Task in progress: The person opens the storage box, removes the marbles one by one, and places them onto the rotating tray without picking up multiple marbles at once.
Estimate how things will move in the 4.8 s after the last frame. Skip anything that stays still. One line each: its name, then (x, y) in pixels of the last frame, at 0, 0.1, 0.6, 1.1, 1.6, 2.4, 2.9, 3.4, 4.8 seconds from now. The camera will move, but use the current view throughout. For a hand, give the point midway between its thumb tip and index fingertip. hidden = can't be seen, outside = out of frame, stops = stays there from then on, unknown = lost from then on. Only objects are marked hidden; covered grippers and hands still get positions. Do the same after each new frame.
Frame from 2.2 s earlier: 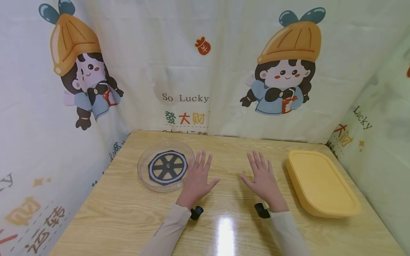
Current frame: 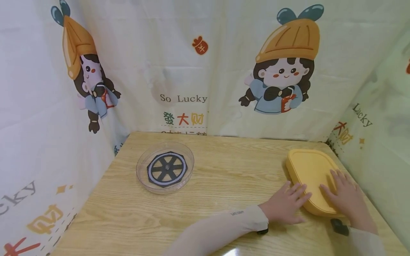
yellow plastic storage box: (316, 188) (316, 188) (316, 187) (309, 186) (294, 184) (274, 181) (266, 180) (258, 180) (235, 177)
yellow plastic box lid: (321, 180) (321, 180) (321, 179) (312, 178) (297, 176) (275, 174) (268, 173) (260, 172) (236, 170)
left hand: (312, 210) (312, 211) (314, 212) (307, 210) (301, 195) (280, 191) (269, 190) (257, 189) (225, 184)
right hand: (329, 179) (330, 178) (331, 179) (322, 179) (308, 177) (285, 175) (273, 175) (260, 177) (235, 190)

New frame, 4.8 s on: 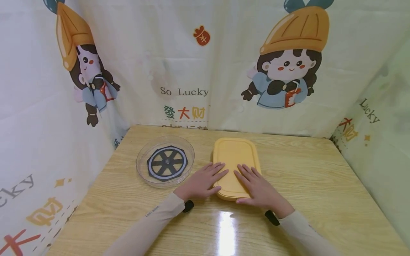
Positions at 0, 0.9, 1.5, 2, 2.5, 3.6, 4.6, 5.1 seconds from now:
yellow plastic storage box: (236, 174) (228, 169) stops
yellow plastic box lid: (237, 166) (229, 162) (229, 162) (229, 162) (230, 158) (256, 136) hidden hidden
left hand: (225, 180) (209, 180) stops
right hand: (236, 187) (228, 182) (227, 193) (229, 195) (230, 186) (273, 145) unknown

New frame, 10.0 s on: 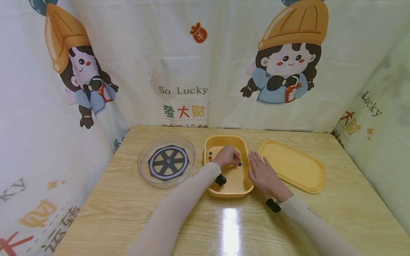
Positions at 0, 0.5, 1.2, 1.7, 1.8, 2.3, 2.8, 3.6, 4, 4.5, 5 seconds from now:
blue glass marble: (240, 164) (241, 164) (239, 161) (238, 158) (238, 157) (227, 157) (199, 146) (178, 147) stops
left hand: (240, 164) (242, 167) (242, 165) (241, 160) (241, 160) (230, 159) (201, 148) (178, 147) stops

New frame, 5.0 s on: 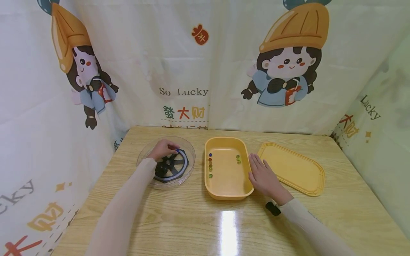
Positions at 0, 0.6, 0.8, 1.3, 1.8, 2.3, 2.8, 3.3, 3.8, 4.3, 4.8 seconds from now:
left hand: (177, 150) (187, 139) (196, 137) (228, 142) (241, 148) (242, 156) (241, 162) (240, 163) (242, 166) (241, 165) (241, 160)

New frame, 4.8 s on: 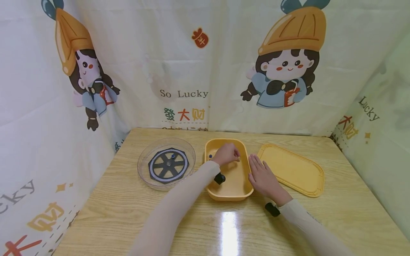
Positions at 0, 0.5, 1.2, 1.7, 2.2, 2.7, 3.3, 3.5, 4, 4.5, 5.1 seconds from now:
yellow-green glass marble: (239, 159) (238, 155) (229, 153) (195, 142) (171, 136) (168, 140) (166, 145) (166, 147) stops
left hand: (240, 160) (240, 157) (230, 155) (195, 143) (170, 137) (166, 140) (164, 146) (164, 148) (165, 149) (165, 149) (165, 142)

